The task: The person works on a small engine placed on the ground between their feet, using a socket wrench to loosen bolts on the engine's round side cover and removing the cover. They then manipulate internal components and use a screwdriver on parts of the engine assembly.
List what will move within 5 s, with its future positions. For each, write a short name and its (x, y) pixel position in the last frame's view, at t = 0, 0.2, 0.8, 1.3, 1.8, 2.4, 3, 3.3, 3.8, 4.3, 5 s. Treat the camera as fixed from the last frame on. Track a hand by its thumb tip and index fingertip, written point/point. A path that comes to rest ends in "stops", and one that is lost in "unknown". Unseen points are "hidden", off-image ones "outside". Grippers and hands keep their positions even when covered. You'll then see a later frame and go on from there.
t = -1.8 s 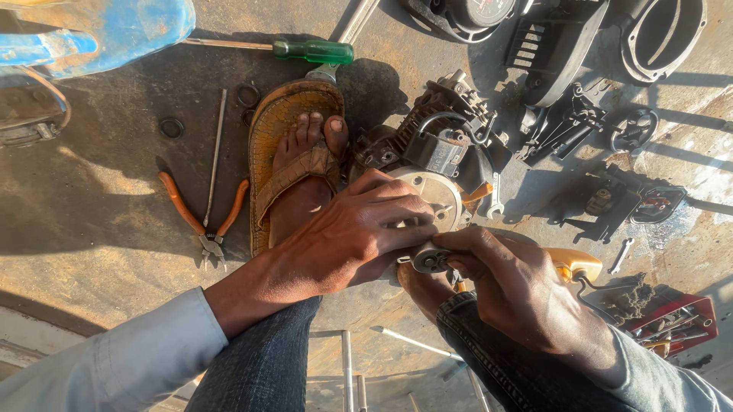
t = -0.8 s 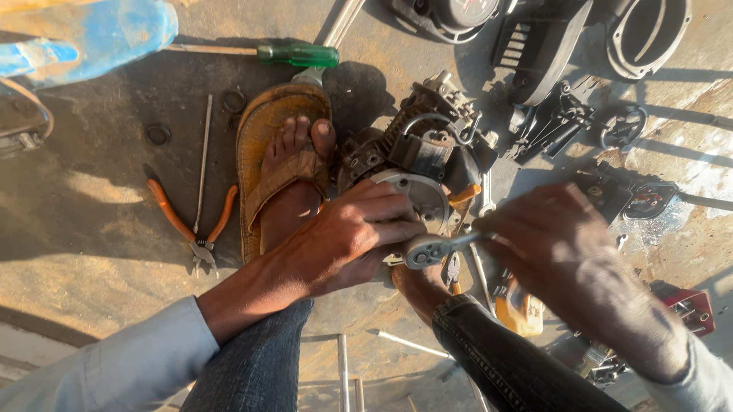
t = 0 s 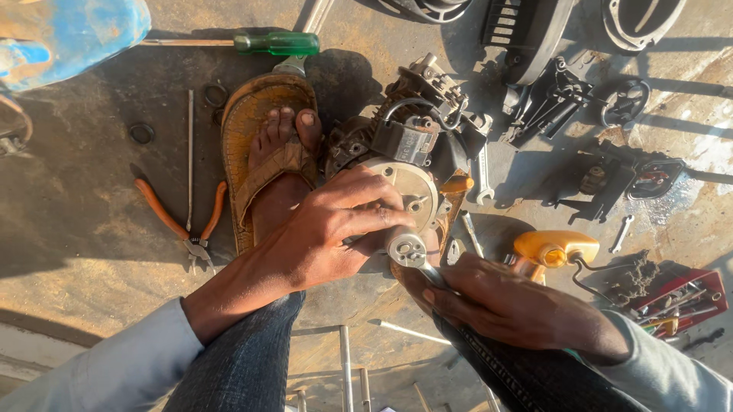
silver ratchet socket wrench: (421, 265) (476, 209) (548, 149) (493, 201) (494, 260) (494, 282) (520, 305) (650, 258) (629, 268) (590, 282) (648, 217)
small engine with flywheel: (403, 154) (436, 132) (494, 72) (503, 41) (506, 110) (516, 132) (544, 180) (585, 180) (545, 173) (587, 157) (691, 16)
left hand: (388, 250)/(416, 215) (406, 239)/(439, 201) (470, 197)/(503, 152) (457, 170)/(521, 118) (462, 229)/(526, 190) (489, 255)/(536, 212) (518, 284)/(568, 257) (552, 302)/(603, 266) (504, 315)/(550, 266) (533, 303)/(606, 260) (613, 230)/(693, 167)
right hand: (428, 303)/(445, 298) (494, 200)/(499, 191) (557, 118)/(560, 108) (502, 240)/(495, 254) (510, 301)/(523, 305) (522, 332)/(537, 343) (557, 346)/(568, 343) (679, 218)/(693, 205) (669, 217)/(675, 207) (628, 269)/(621, 263) (686, 228)/(693, 224)

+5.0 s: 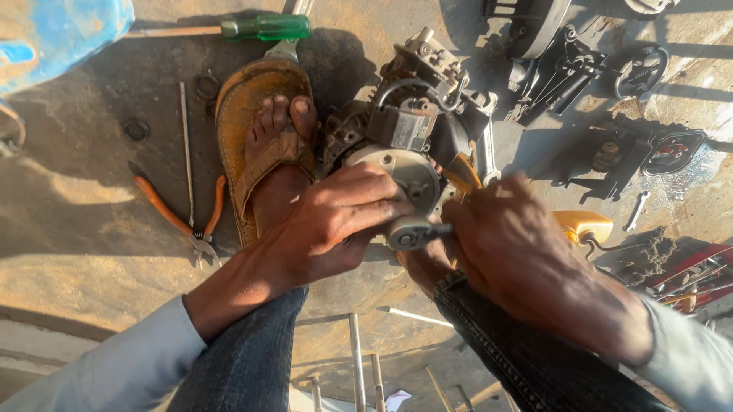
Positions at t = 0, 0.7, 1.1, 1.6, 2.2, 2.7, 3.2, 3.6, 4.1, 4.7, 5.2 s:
silver ratchet socket wrench: (433, 231) (417, 273) (419, 276) (421, 282) (430, 259) (444, 244) (459, 283) (496, 278) (481, 257) (490, 256) (449, 314)
small engine with flywheel: (401, 137) (399, 167) (389, 157) (381, 166) (366, 156) (372, 163) (410, 167) (448, 173) (411, 190) (420, 212) (408, 224)
left hand: (376, 246)/(400, 215) (377, 262)/(412, 228) (372, 260)/(409, 220) (374, 272)/(405, 233) (370, 276)/(399, 232) (375, 263)/(403, 230) (405, 274)/(440, 234) (437, 273)/(477, 237) (408, 289)/(439, 259) (427, 308)/(453, 277) (393, 314)/(427, 287)
right hand: (444, 238)/(463, 233) (423, 314)/(450, 308) (436, 321)/(439, 320) (457, 297)/(436, 274) (446, 295)/(457, 282) (449, 266)/(450, 241) (478, 313)/(479, 294) (508, 301)/(495, 272) (496, 275)/(495, 255) (526, 256)/(531, 242) (431, 277)/(431, 271)

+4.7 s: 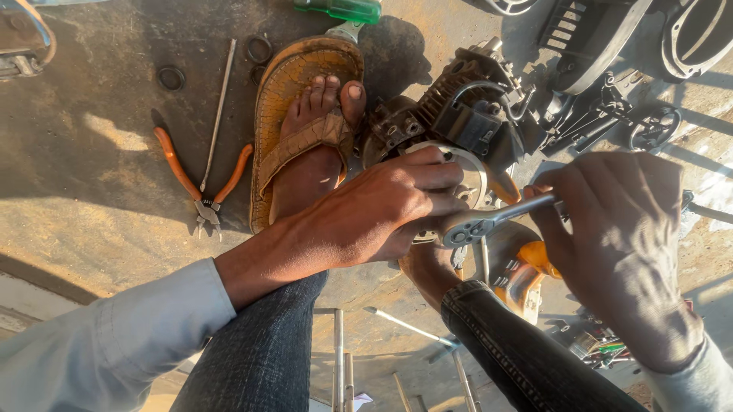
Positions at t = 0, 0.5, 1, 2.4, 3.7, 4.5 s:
silver ratchet socket wrench: (499, 215) (445, 273) (449, 223) (499, 244) (577, 248) (596, 221)
small engine with flywheel: (450, 137) (430, 153) (424, 134) (529, 124) (566, 164) (601, 109)
left hand: (437, 245)/(471, 214) (392, 255)/(440, 224) (394, 253)/(433, 206) (488, 220)/(534, 198) (536, 263)/(570, 243) (543, 218)/(594, 180)
right hand: (538, 218)/(546, 203) (434, 230)/(431, 227) (471, 238)/(473, 225) (479, 271)/(491, 275) (569, 236)/(603, 251) (602, 219)/(623, 234)

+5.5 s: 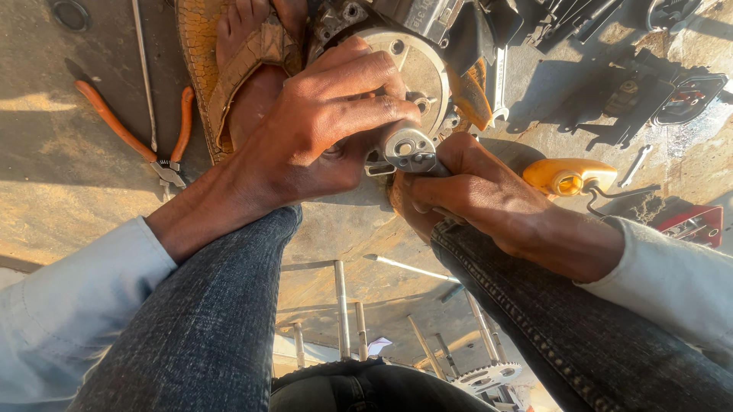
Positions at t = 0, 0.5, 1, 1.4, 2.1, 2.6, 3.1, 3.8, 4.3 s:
silver ratchet socket wrench: (426, 161) (452, 181) (512, 121) (505, 101) (510, 86) (602, 81) outside (604, 125) (590, 112)
small engine with flywheel: (403, 46) (415, 51) (438, 36) (426, 41) (413, 42) (434, 45) (463, 69) stops
left hand: (401, 135)/(416, 112) (436, 158)/(458, 138) (450, 138)/(476, 86) (431, 137)/(461, 96) (405, 133)/(444, 96) (482, 128)/(508, 96) (647, 124)/(712, 33) (479, 56)/(468, 61) (436, 79)/(419, 99)
right hand: (403, 193)/(425, 210) (422, 219)/(451, 225) (499, 156)/(500, 149) (491, 136)/(506, 108) (472, 118)/(496, 87) (539, 134)/(553, 69) (670, 73)/(648, 48) (606, 107)/(599, 98) (584, 107)/(590, 91)

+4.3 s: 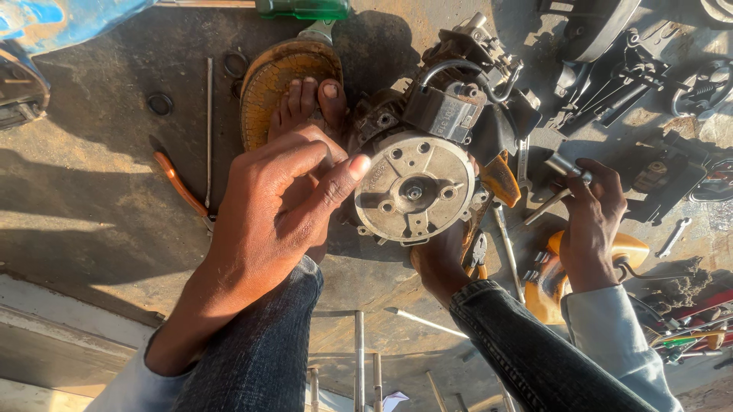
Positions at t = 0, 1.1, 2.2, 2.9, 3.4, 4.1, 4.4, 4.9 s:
silver ratchet socket wrench: (568, 188) outside stops
round gray metal engine cover: hidden outside outside (624, 126) (633, 166) (646, 212) (644, 205) (709, 191)
left hand: (357, 169)/(343, 185) (405, 184)/(399, 127) outside (629, 128)/(642, 121) (709, 189)/(705, 177) (716, 182)/(701, 175) (726, 169)/(715, 165) outside/(732, 157)
right hand: (571, 179)/(578, 162) outside (716, 231)/(727, 206) (620, 160)/(616, 151) (640, 189)/(640, 180) (705, 230)/(678, 220) (705, 222)/(680, 210) outside/(706, 202)

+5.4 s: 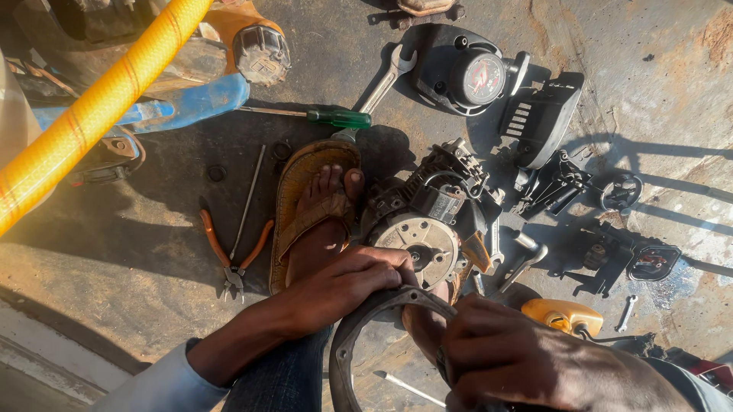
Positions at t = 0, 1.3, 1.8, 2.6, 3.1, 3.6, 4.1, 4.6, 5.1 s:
round gray metal engine cover: (392, 353) (445, 242) (454, 256) (424, 224) (424, 211) (434, 206) (433, 221) (426, 251) (427, 253)
small orange-brown wedge piece: (476, 251) (476, 251) (476, 251) (476, 251) (476, 251) (476, 251) (481, 234) (466, 241) (528, 210)
left hand: (388, 279)/(411, 280) (383, 244)/(389, 282) (393, 242)/(387, 279) (379, 159)/(379, 156) (402, 197)/(388, 141) (412, 209)/(406, 140) (411, 216)/(403, 153) (402, 241)/(394, 183) (403, 247)/(396, 178)
right hand: outside/(460, 407) (524, 204)/(491, 202) (559, 210)/(509, 209) (491, 312)/(458, 269) (456, 276)/(449, 245) (475, 256)/(500, 221) (471, 270)/(487, 226) (490, 249)/(478, 242) (553, 217)/(547, 209)

